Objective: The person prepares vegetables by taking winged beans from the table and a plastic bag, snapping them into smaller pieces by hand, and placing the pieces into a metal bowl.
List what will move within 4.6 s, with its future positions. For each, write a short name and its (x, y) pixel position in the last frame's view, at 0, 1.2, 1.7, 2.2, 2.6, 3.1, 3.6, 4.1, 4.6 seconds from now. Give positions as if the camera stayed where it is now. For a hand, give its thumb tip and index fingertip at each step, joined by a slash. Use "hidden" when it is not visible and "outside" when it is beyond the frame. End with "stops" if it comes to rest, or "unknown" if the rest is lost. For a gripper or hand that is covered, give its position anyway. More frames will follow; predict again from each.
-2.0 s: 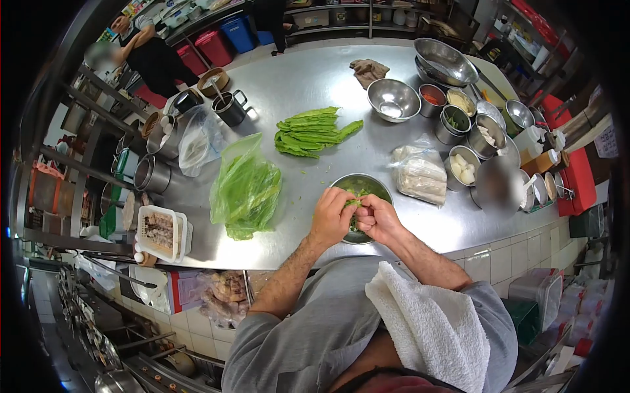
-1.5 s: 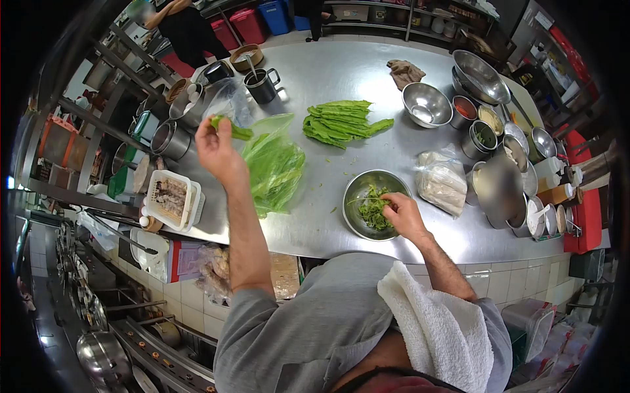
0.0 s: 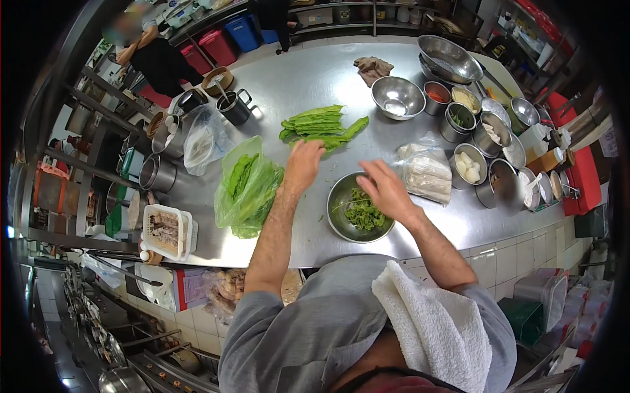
green winged bean: (317, 141) (294, 169) (315, 175) (353, 192) (356, 199) (355, 205) (362, 206) (355, 194) (252, 164)
left hand: (321, 152)/(319, 145) (267, 153)/(270, 149) (288, 159)/(291, 153) (351, 194)/(355, 171) (354, 207)/(356, 193) (353, 211)/(360, 197) (358, 214)/(363, 203) (358, 196)/(359, 186) (248, 154)/(236, 145)
right hand: (362, 180)/(361, 164) (369, 204)/(370, 203) (349, 198)/(353, 189) (361, 199)/(368, 200) (363, 205)/(367, 204) (364, 207)/(362, 215) (368, 208)/(367, 218) (367, 191)/(366, 197) (369, 209)/(371, 209)

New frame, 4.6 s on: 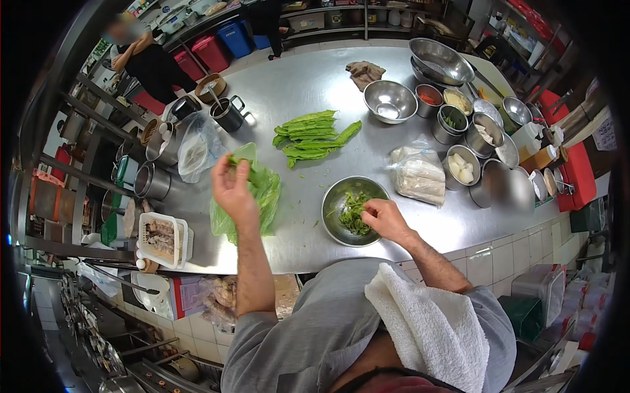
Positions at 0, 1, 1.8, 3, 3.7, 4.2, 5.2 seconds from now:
green winged bean: hidden (307, 157) (313, 161) (339, 192) (337, 208) (326, 195) (321, 186)
left hand: (242, 161)/(230, 153) (291, 165)/(287, 152) (306, 168)/(304, 158) (342, 200)/(340, 187) (344, 214)/(340, 206) (327, 179)/(326, 175) (299, 174)/(294, 163)
right hand: (364, 213)/(366, 213) (361, 220)/(356, 210) (359, 226)/(356, 218) (350, 199)/(355, 197) (348, 212)/(352, 211) (342, 211)/(341, 213) (342, 205)/(353, 204)

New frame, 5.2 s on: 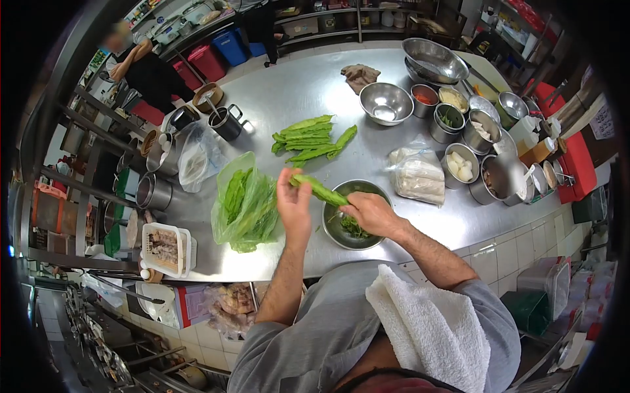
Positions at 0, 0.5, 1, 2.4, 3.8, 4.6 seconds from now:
green winged bean: (320, 191) (347, 222) (342, 225) hidden hidden hidden
green winged bean: (313, 153) (313, 153) (313, 153) (313, 153) (329, 204) (346, 201)
left hand: (297, 180)/(293, 170) (343, 228)/(346, 216) (349, 234)/(349, 224) (305, 170)/(298, 155) (346, 206)/(346, 194) (346, 206)/(343, 201)
right hand: (342, 209)/(352, 207) (354, 228)/(364, 225) (354, 222)/(358, 234) (359, 226)/(355, 216) (354, 206)/(358, 204) (356, 203)/(355, 210)

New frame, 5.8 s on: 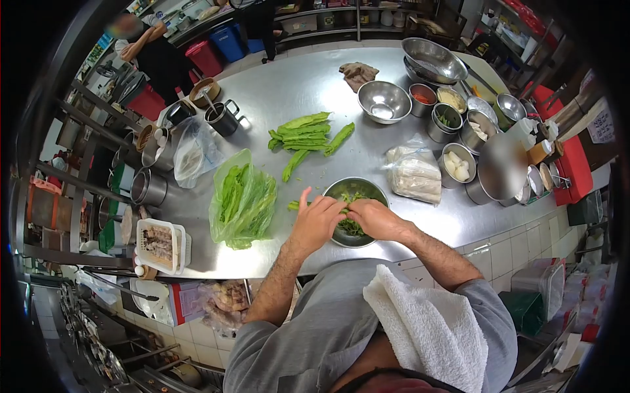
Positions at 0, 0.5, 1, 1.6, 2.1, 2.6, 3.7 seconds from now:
green plastic bag: (242, 201) (242, 201) (242, 201) (246, 202) (247, 200) (238, 206) (225, 207)
green winged bean: (320, 207) (328, 216) (275, 188) hidden hidden hidden hidden
left hand: (341, 219)/(345, 204) (341, 217)/(341, 209) (258, 181)/(256, 169) (259, 181)/(245, 175) (244, 207)/(231, 188) (187, 204)/(176, 193) (283, 167)/(271, 154)
right hand: (348, 216)/(354, 215) (347, 215)/(346, 216) (338, 222)/(338, 221) (360, 227)/(357, 217) (358, 221)/(356, 214) (356, 222)/(354, 215) (344, 211)/(342, 198)

